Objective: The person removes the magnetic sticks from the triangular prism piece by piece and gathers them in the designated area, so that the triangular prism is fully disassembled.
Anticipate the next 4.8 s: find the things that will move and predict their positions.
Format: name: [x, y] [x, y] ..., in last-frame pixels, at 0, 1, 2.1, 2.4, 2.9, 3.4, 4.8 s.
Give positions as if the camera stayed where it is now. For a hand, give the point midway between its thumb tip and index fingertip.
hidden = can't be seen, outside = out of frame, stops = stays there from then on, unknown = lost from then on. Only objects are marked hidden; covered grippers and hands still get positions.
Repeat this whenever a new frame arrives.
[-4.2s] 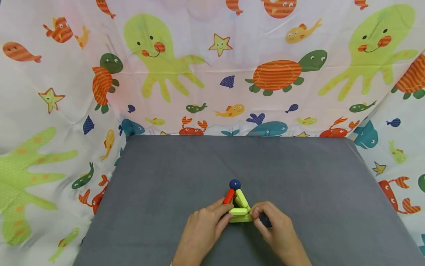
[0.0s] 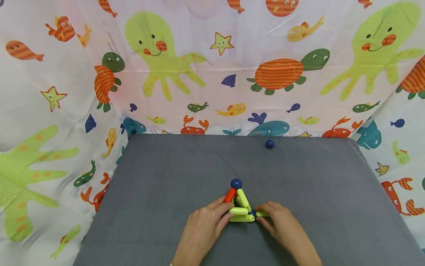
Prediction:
short lime green magnetic stick: [262, 214] [267, 191] [252, 147] stops
short lime green magnetic stick: [242, 197] [242, 197] [242, 197] [242, 197] [242, 197] [242, 197] [250, 192]
right hand: [256, 214] [265, 190] [252, 147] [251, 145] [252, 143] [250, 164] [244, 189]

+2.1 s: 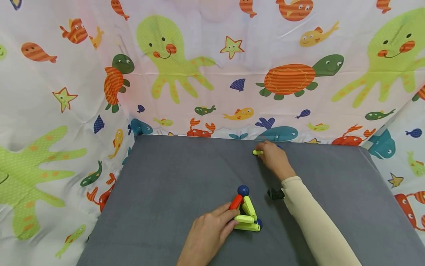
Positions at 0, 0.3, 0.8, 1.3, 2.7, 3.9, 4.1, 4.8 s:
short lime green magnetic stick: [249, 205] [249, 205] [249, 205] [249, 205] [256, 200] [266, 174] [263, 166] [258, 157]
right hand: [259, 152] [258, 150] [259, 148] [257, 170] [250, 196] [264, 174] [263, 167] [258, 156]

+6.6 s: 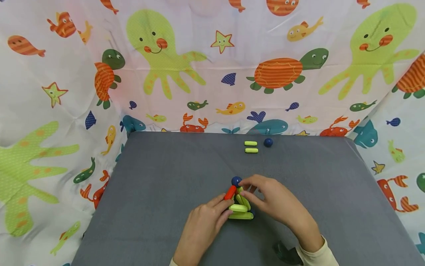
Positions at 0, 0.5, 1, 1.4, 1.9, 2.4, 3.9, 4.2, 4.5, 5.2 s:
short lime green magnetic stick: [238, 208] [238, 208] [236, 208] [237, 209] [237, 209] [239, 208] [257, 163] [254, 159] stops
right hand: [242, 190] [236, 209] [232, 208] [231, 208] [229, 207] [232, 207] [256, 163] [253, 159] [252, 158] [257, 160]

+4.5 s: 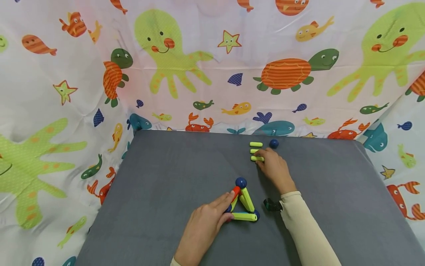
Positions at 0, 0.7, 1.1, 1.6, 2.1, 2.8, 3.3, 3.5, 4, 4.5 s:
long lime green magnetic stick: [244, 216] [244, 216] [244, 216] [244, 216] [244, 222] [241, 226] [240, 225] [240, 226] [241, 226] [250, 225]
right hand: [257, 159] [262, 161] [264, 169] [250, 201] [237, 217] [235, 222] [236, 223] [236, 223] [237, 224] [244, 220]

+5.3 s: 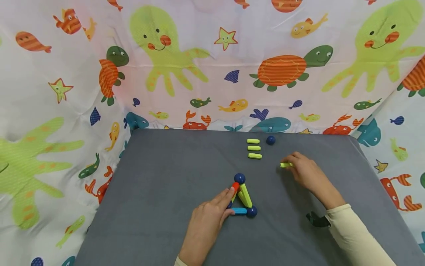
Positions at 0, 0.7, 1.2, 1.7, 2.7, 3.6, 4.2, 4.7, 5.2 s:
long lime green magnetic stick: [288, 165] [287, 146] [286, 142] [287, 141] [291, 142] stops
dark blue magnetic ball: [240, 179] [240, 179] [240, 179] [240, 179] [240, 179] [251, 202] stops
magnetic stick and ball prism: [240, 199] [240, 199] [240, 199] [240, 199] [241, 201] [236, 214] stops
right hand: [284, 166] [284, 146] [283, 142] [283, 137] [242, 181] [251, 204] stops

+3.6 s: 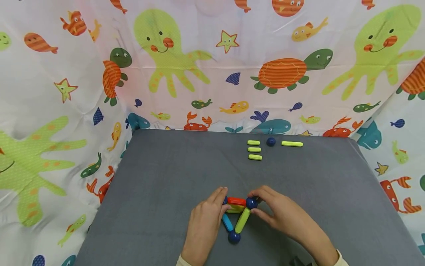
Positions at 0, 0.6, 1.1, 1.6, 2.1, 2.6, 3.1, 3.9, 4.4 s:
dark blue magnetic ball: [252, 202] [252, 202] [251, 202] [252, 202] [257, 202] [258, 199] [273, 171] [276, 151] [274, 152]
right hand: [251, 204] [249, 205] [249, 205] [249, 206] [253, 203] [255, 201] [269, 172] [274, 150] [272, 150]

